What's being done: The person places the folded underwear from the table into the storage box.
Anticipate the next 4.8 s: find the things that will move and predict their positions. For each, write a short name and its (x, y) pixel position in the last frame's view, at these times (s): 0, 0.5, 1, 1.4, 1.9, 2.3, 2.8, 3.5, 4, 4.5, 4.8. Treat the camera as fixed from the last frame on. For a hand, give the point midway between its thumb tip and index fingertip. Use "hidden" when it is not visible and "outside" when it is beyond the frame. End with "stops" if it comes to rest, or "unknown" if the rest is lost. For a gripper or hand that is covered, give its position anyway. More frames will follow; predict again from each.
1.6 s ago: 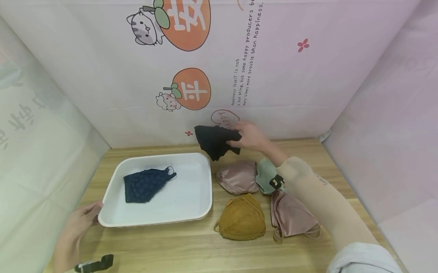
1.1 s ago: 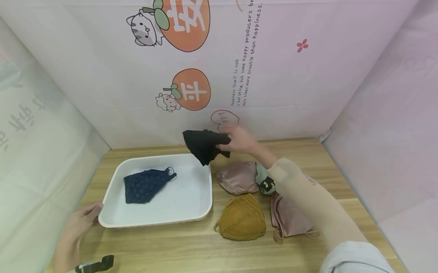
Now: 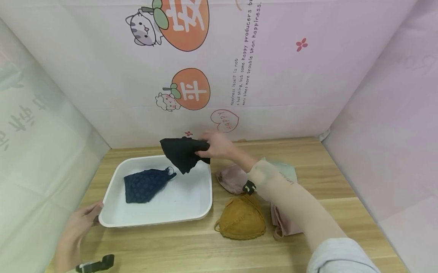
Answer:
black folded underwear: (183, 153) (175, 155) (170, 158) (168, 160) (165, 164) (163, 167) (167, 177) (170, 179) stops
right hand: (202, 149) (195, 151) (188, 154) (185, 155) (180, 159) (179, 162) (176, 165) (179, 164) (185, 161) (192, 158) (196, 157)

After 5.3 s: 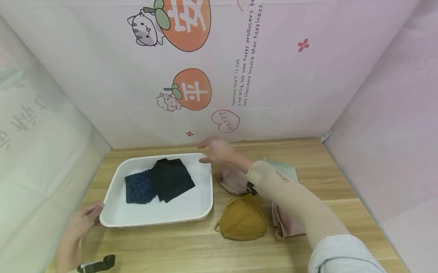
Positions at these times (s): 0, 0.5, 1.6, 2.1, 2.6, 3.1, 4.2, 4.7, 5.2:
right hand: (203, 155) (207, 154) (227, 151) (233, 151) (238, 152) (245, 156) (248, 169) (249, 174) (249, 176)

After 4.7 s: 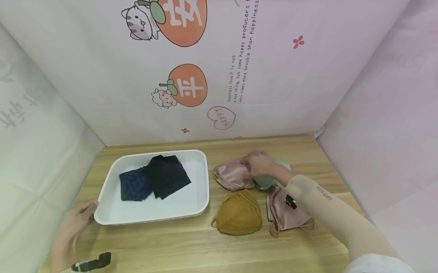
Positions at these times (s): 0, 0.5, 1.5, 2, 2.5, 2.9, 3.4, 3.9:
pink satin bra: (235, 174) (234, 174) (229, 174) (230, 169) (231, 162) (231, 156) (230, 151) (226, 147)
right hand: (245, 170) (245, 173) (243, 170) (245, 168) (247, 162) (248, 157) (247, 153) (241, 147)

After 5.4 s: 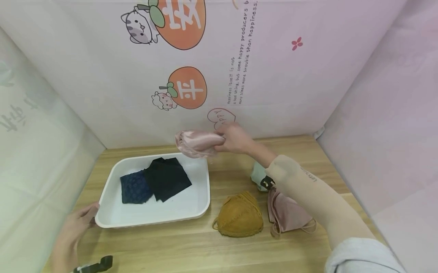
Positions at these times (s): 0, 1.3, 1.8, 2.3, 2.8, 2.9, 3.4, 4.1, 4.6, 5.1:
pink satin bra: (199, 143) (174, 154) (174, 159) (174, 162) (177, 166) (177, 167) (182, 176) stops
right hand: (218, 143) (194, 151) (193, 156) (193, 159) (194, 162) (194, 162) (195, 163) (200, 161) (203, 158) (207, 157)

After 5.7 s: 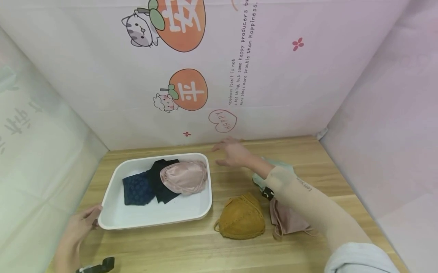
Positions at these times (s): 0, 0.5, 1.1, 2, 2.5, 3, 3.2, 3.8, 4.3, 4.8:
right hand: (218, 157) (222, 156) (226, 155) (234, 152) (242, 151) (248, 150) (251, 150) (259, 152) (264, 153) (269, 155)

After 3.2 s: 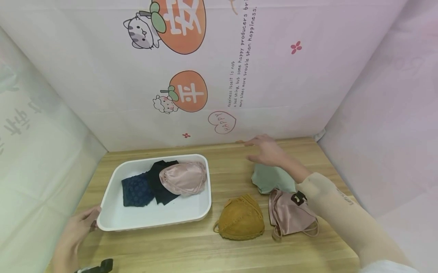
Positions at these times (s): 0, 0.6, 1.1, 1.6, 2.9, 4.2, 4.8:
right hand: (250, 151) (258, 153) (263, 154) (268, 156) (277, 161) (278, 172) (280, 174)

